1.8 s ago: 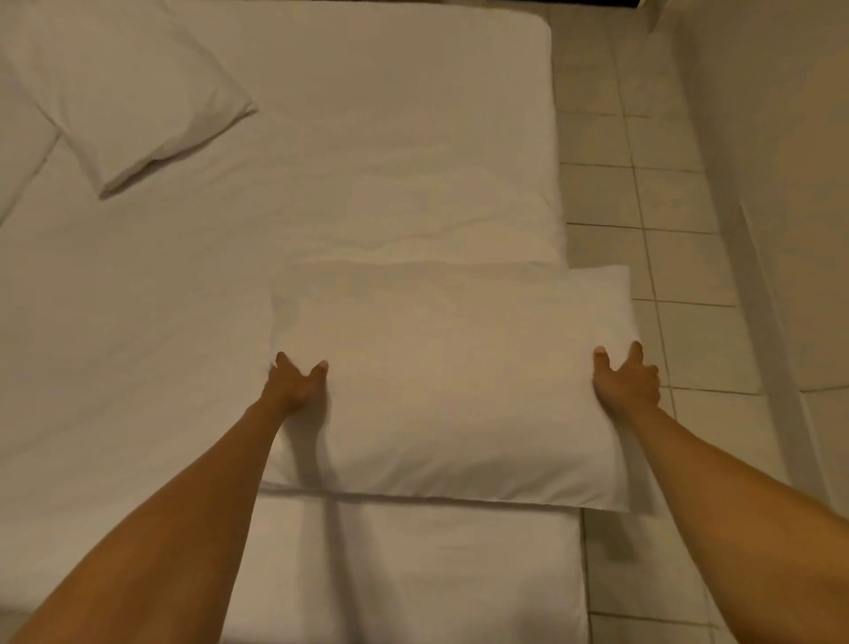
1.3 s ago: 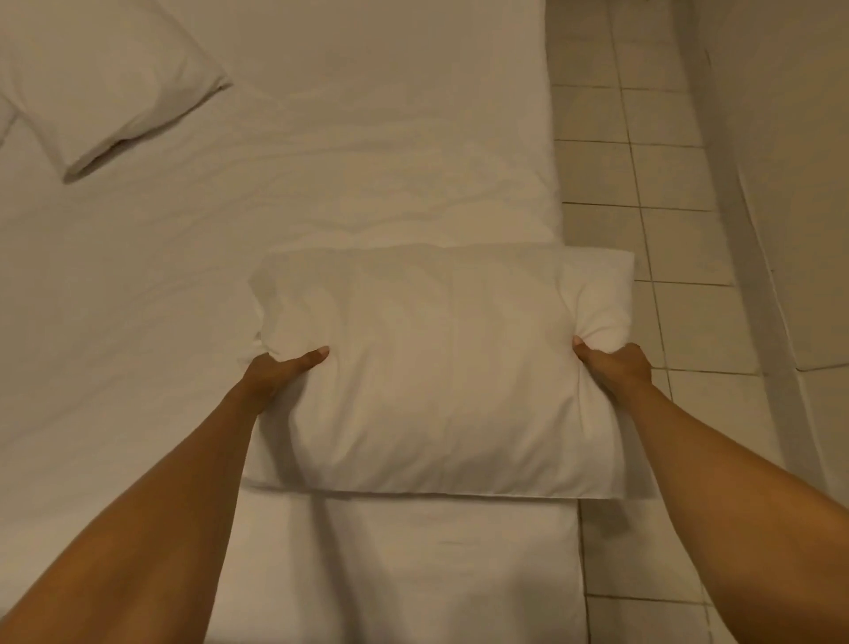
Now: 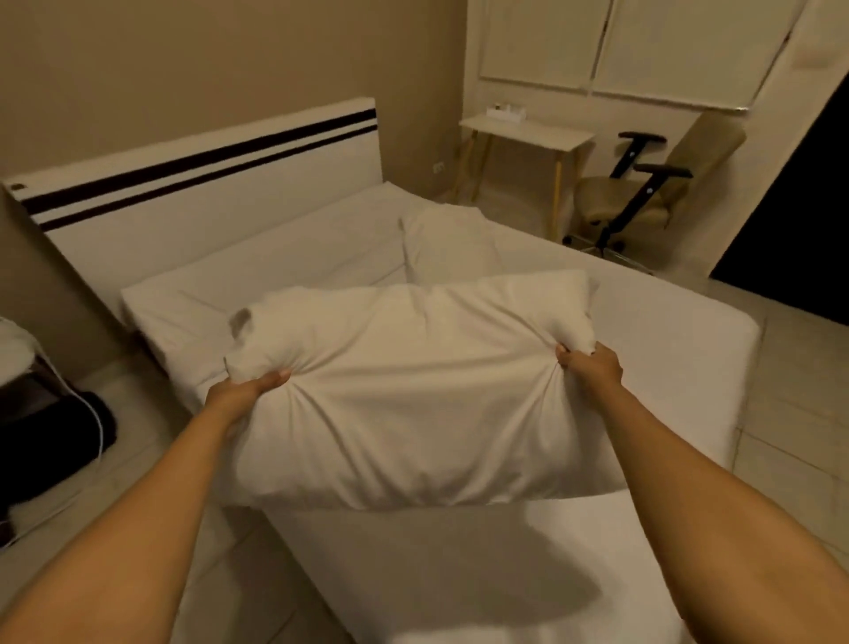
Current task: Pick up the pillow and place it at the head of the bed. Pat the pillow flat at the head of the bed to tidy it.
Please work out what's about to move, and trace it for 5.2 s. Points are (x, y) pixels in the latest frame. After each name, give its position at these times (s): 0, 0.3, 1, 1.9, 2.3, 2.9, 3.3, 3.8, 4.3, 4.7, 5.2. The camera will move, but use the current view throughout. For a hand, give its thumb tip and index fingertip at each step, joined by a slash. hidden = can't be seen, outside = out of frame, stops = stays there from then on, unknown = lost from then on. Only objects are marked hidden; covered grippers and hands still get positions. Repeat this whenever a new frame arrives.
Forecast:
white pillow: (422, 392) (299, 373) (159, 337) (125, 271) (125, 258) (163, 245) (188, 250) (198, 272) (201, 281) stops
left hand: (293, 364)/(257, 373) (147, 373)/(121, 391) (3, 344)/outside (8, 266)/outside (20, 250)/(10, 269) (84, 239)/(73, 258) (125, 252)/(120, 264) (143, 276)/(133, 288) (143, 258)/(118, 256) (161, 264)/(152, 260) (112, 272)/(99, 270)
right hand: (557, 346)/(578, 349) (426, 298)/(446, 299) (258, 260)/(284, 258) (195, 214)/(212, 216) (189, 209)/(207, 212) (211, 202)/(225, 207) (229, 207)/(241, 209) (235, 219)/(245, 220) (223, 228)/(229, 221) (206, 244)/(207, 240) (245, 228)/(253, 222)

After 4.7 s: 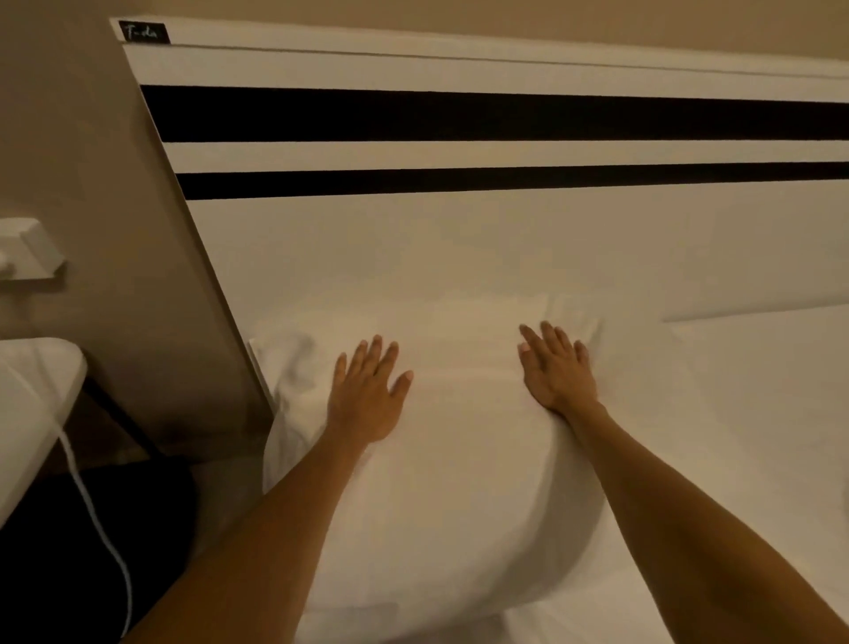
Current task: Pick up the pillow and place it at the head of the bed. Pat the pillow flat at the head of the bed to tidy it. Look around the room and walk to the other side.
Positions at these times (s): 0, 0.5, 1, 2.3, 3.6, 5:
left hand: (406, 372)/(392, 341) (293, 350)/(275, 326) (365, 386)/(356, 351) (391, 483)/(356, 457) (217, 52)/(246, 40) unknown
right hand: (527, 350)/(526, 329) (653, 350)/(670, 336) (498, 382)/(503, 356) (638, 429)/(645, 400) outside unknown

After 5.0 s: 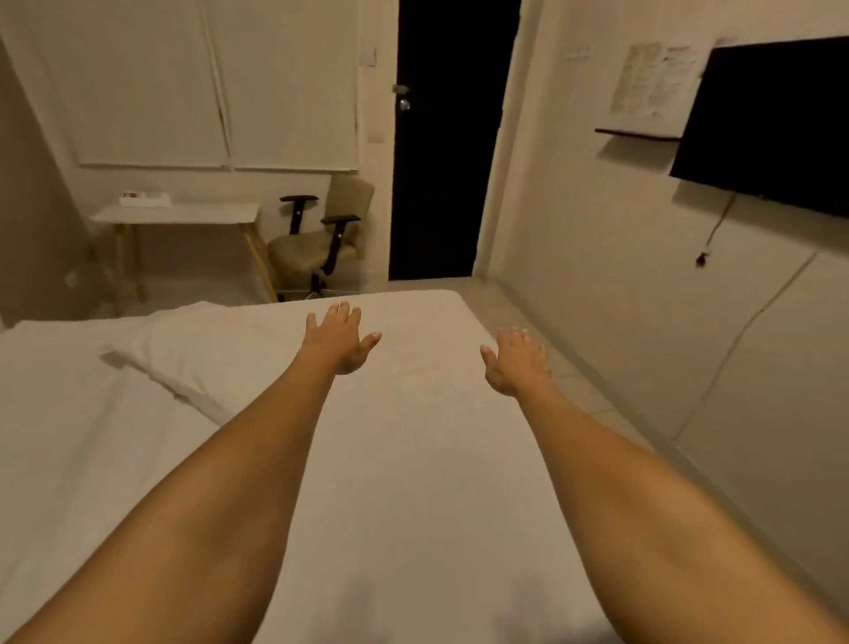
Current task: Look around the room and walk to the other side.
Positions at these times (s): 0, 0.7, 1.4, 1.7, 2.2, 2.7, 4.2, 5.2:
left hand: (377, 333)/(357, 305) (723, 339)/(703, 308) (836, 315)/(803, 290) (843, 291)/(811, 269) (806, 266)/(775, 248) (702, 241)/(680, 226) (526, 169)/(513, 161) (457, 163)/(444, 158)
right hand: (486, 346)/(504, 330) (844, 383)/outside outside outside outside (745, 240)/(743, 233) (548, 168)/(547, 164) (471, 154)/(468, 150)

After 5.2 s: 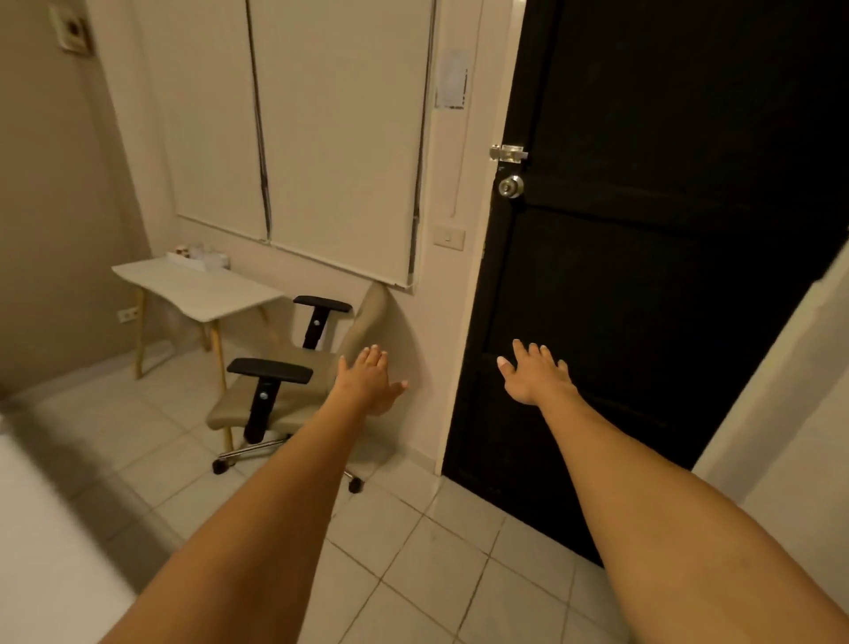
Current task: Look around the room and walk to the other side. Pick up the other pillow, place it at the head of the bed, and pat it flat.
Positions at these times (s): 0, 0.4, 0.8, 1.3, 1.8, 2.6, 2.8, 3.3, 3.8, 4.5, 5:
left hand: (406, 380)/(384, 346) (317, 329)/(297, 307) (236, 298)/(213, 283) (105, 297)/(67, 291) outside outside outside outside outside outside outside
right hand: (502, 359)/(519, 340) (398, 300)/(410, 287) (310, 272)/(320, 263) (198, 254)/(202, 246) (64, 259)/(69, 252) outside outside outside outside outside outside

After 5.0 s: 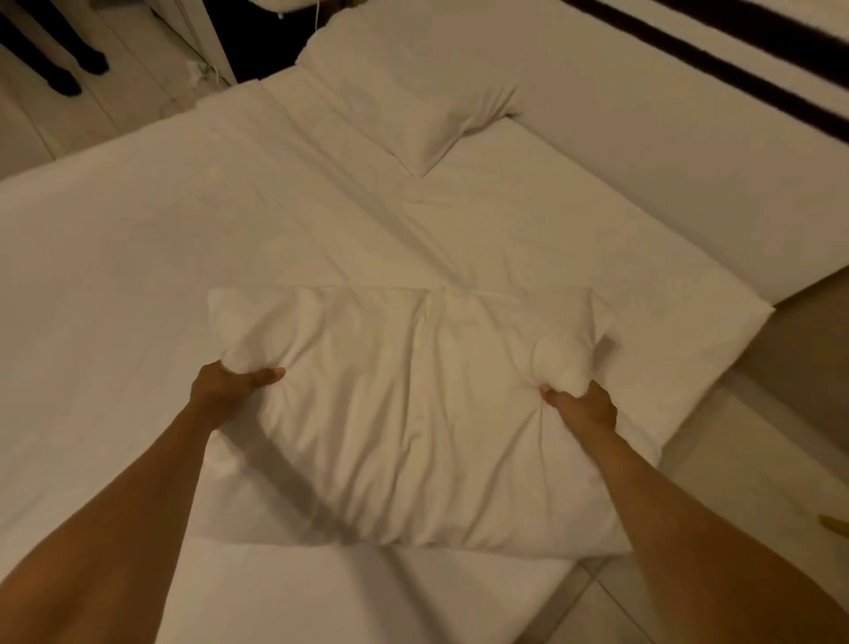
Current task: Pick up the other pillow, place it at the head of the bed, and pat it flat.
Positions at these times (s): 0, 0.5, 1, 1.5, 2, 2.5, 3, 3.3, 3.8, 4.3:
white pillow: (411, 418) (527, 361) (644, 294) (647, 243) (622, 238) (620, 228) (602, 239) (604, 240) (593, 249) (593, 249)
left hand: (286, 370)/(246, 368) (383, 286)/(318, 285) (513, 218)/(443, 223) (558, 160)/(502, 158) (559, 154)/(522, 143) (576, 120)/(552, 98) (549, 137)/(537, 126) (539, 152)/(515, 137) (586, 156)/(573, 144) (609, 182)/(614, 171)
right hand: (540, 386)/(569, 385) (694, 318)/(711, 320) (786, 262)/(798, 269) (751, 241)/(769, 256) (702, 249)/(720, 270) (686, 263)/(700, 290) (678, 274)/(695, 299) (677, 274)/(700, 300) (695, 263)/(721, 255) (639, 209)/(655, 202)

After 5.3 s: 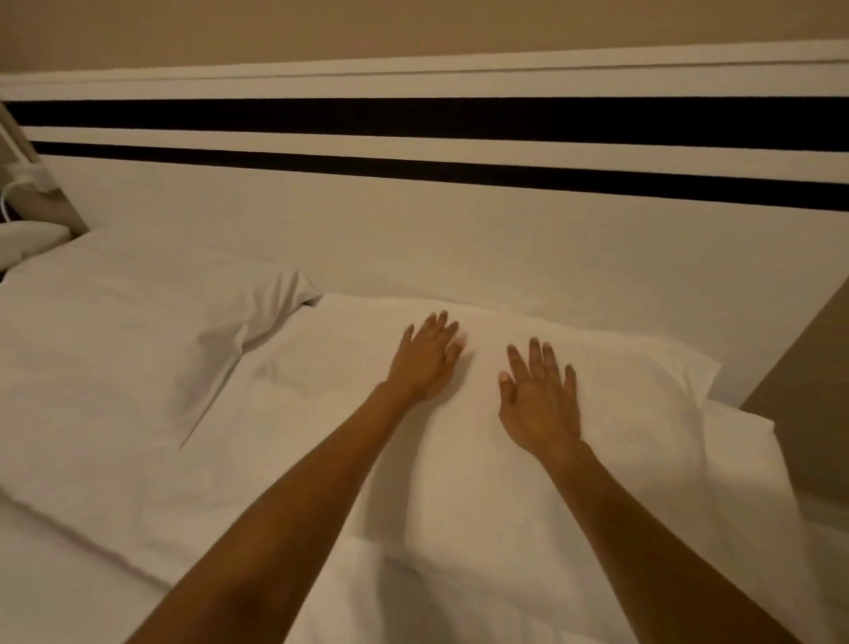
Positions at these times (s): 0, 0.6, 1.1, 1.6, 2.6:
left hand: (453, 341)/(449, 319) (290, 397)/(274, 377) (403, 386)/(387, 351) (336, 425)/(325, 391) (435, 393)/(419, 362)
right hand: (507, 372)/(514, 342) (581, 441)/(594, 409) (549, 431)/(562, 402) (595, 475)/(617, 438) (638, 443)/(657, 416)

